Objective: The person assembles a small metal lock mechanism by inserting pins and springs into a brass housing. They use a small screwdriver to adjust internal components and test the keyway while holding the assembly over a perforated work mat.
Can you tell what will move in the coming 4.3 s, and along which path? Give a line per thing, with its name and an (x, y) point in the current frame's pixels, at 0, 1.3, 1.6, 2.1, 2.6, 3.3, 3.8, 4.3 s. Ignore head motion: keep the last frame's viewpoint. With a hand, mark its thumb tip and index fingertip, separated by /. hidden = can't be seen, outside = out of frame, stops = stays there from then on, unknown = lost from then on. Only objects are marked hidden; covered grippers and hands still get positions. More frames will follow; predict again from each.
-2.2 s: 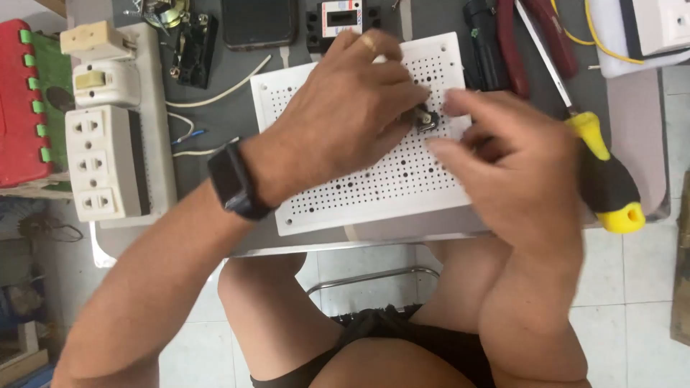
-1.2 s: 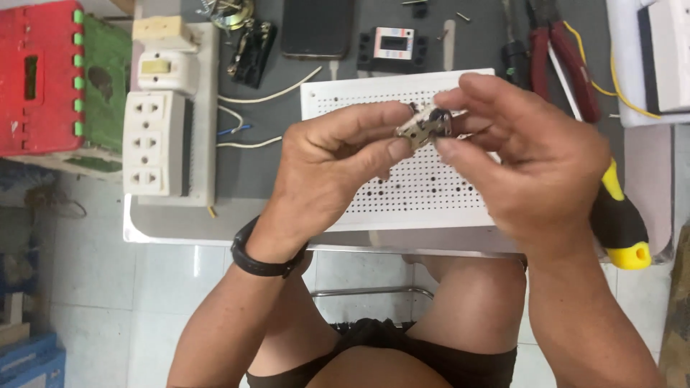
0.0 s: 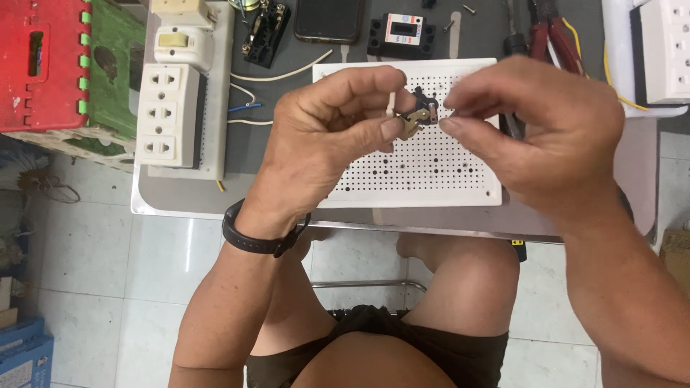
brass mechanism with white lever: (413, 121) (424, 134) (430, 131) (443, 124) (446, 116) (441, 120) (425, 139) (433, 131)
left hand: (401, 128)/(402, 80) (406, 120)/(389, 88) (408, 125)/(388, 104) (417, 124)/(391, 115) (422, 118)/(391, 107) (420, 148)/(421, 79) (429, 119)/(433, 119) (431, 109)/(435, 119)
right hand: (438, 111)/(456, 106) (424, 132)/(449, 116) (428, 126)/(455, 113) (462, 124)/(469, 103) (458, 115)/(467, 94) (453, 124)/(465, 85) (434, 143)/(436, 102) (427, 147)/(449, 108)

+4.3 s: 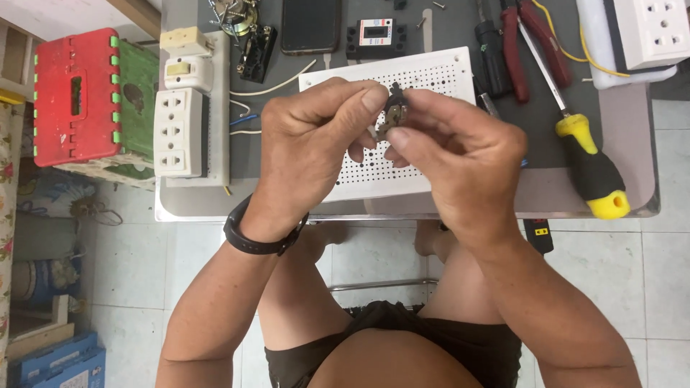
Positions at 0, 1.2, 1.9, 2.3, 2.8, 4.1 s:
brass mechanism with white lever: (391, 116) (385, 132) (367, 147) (370, 148) (370, 166) (379, 173)
left hand: (378, 96)/(389, 106) (366, 129)/(372, 116) (346, 140)/(357, 139) (353, 145)/(358, 124) (358, 164)/(364, 146) (371, 176)/(392, 154)
right hand: (392, 133)/(407, 95) (401, 135)/(402, 124) (383, 149)/(379, 142) (385, 148)/(381, 138) (383, 162)/(378, 159) (388, 181)/(390, 163)

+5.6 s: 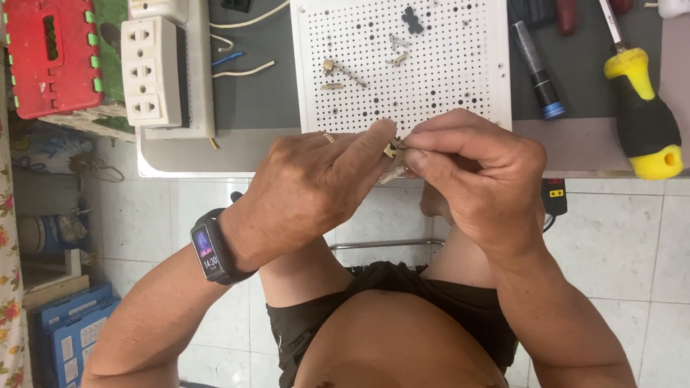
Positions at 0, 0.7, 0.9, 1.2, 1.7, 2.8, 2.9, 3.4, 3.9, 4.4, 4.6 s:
brass mechanism with white lever: (396, 154) (400, 157) (395, 150) (365, 140) (289, 128) (297, 130) (300, 127) (353, 116) (363, 120) (377, 146) (377, 147)
small flat metal latch piece: (398, 59) (398, 59) (398, 59) (398, 59) hidden hidden hidden (424, 78) (450, 86) (405, 147) (406, 139)
left hand: (395, 159)/(386, 128) (394, 158)/(399, 128) (371, 146)/(385, 120) (360, 142)/(357, 125) (277, 135)/(275, 102) (285, 136)/(283, 103) (288, 135)/(286, 101) (332, 114)/(339, 87) (344, 119)/(351, 90) (335, 117)/(370, 117) (327, 121)/(373, 116)
right hand: (407, 153)/(409, 144) (410, 157)/(412, 146) (418, 156)/(413, 132) (483, 86)/(480, 85) (393, 52)/(378, 45) (445, 62)/(465, 86) (450, 57)/(462, 74) (429, 74)/(424, 78) (457, 86)/(469, 91) (424, 141)/(419, 137) (424, 135)/(420, 126)

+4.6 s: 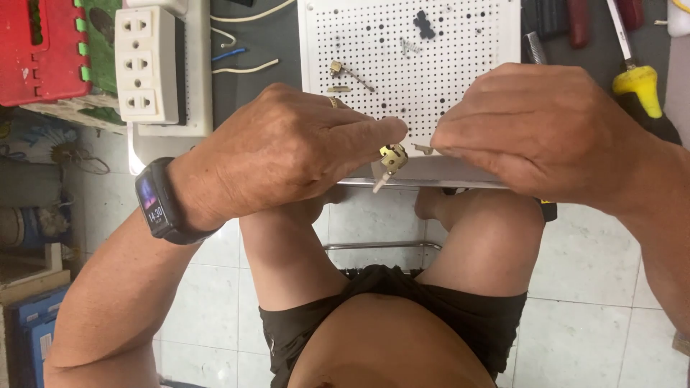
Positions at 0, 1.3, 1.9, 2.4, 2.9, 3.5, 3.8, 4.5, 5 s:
brass mechanism with white lever: (394, 157) (378, 145) (382, 143) (373, 139) (383, 137) (391, 139) (390, 140) (394, 137) (398, 143)
small flat metal latch piece: (423, 149) (466, 68) (465, 56) (465, 56) (453, 81) (410, 119) (403, 124) (402, 120) (410, 129)
left hand: (342, 128)/(392, 125) (354, 134)/(373, 115) (351, 120)/(372, 115) (348, 128)/(363, 107) (359, 122)/(374, 112) (332, 123)/(382, 116) (326, 120)/(376, 116) (331, 129)/(380, 110) (347, 120)/(391, 116)
right hand: (444, 147)/(439, 137) (480, 59)/(479, 70) (485, 53)/(478, 62) (483, 68)/(486, 58) (486, 78)/(479, 92) (434, 109)/(447, 130) (427, 111)/(440, 140) (420, 113)/(431, 138) (433, 125)/(431, 139)

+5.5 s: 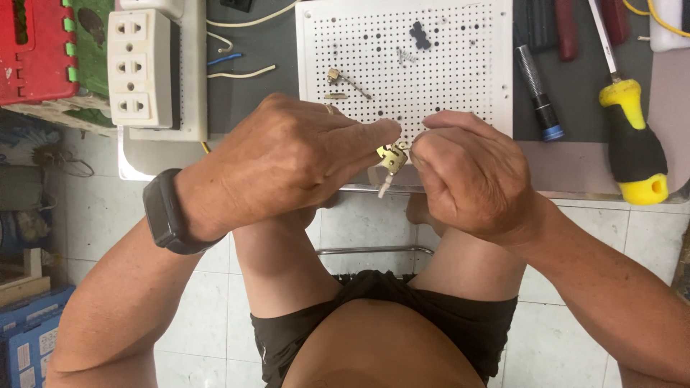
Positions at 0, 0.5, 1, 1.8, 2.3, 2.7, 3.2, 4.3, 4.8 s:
brass mechanism with white lever: (392, 158) (402, 163) (412, 166) (418, 166) (428, 168) (432, 167) (440, 179) (403, 162) (383, 165)
small flat metal latch piece: (404, 145) (410, 149) (415, 158) (428, 152) (441, 152) (437, 153) (445, 168) (410, 150) hidden
left hand: (380, 161)/(389, 131) (384, 156)/(397, 130) (392, 158)/(403, 145) (391, 152)/(400, 157) (419, 161)/(432, 138) (426, 188)/(438, 129) (412, 155)/(450, 146) (395, 164)/(402, 139) (371, 164)/(389, 139)
right hand: (419, 146)/(423, 152) (426, 146)/(423, 157) (402, 189)/(426, 148) (440, 157)/(429, 156) (461, 156)/(454, 153) (453, 157)/(450, 150) (452, 170)/(453, 164) (406, 175)/(415, 148) (389, 171)/(396, 139)

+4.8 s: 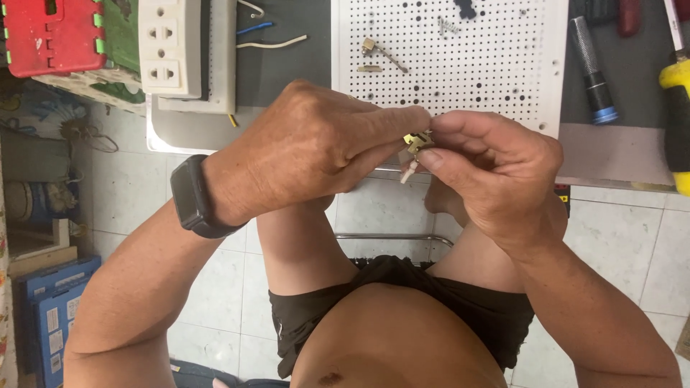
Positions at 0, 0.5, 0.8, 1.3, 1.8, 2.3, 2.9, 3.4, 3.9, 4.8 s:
brass mechanism with white lever: (417, 144) (409, 147) (406, 145) (416, 149) (427, 157) (428, 175) (423, 175) (416, 149) (401, 117) (393, 116)
small flat metal latch piece: hidden hidden hidden (426, 137) (436, 146) (440, 166) (432, 165) hidden hidden hidden
left hand: (406, 142)/(427, 115) (408, 148)/(410, 143) (400, 149)/(420, 128) (415, 151)/(430, 123) (417, 150)/(445, 129) (417, 173)/(447, 152) (413, 165)/(423, 165) (416, 148)/(400, 149) (379, 113)/(393, 105) (374, 119)/(380, 105)
right hand: (421, 152)/(432, 118) (418, 152)/(421, 131) (423, 141)/(432, 120) (428, 132)/(434, 127) (438, 139)/(450, 155) (453, 162)/(453, 159) (440, 156)/(445, 158) (408, 177)/(434, 132) (408, 135)/(416, 94) (398, 131)/(399, 103)

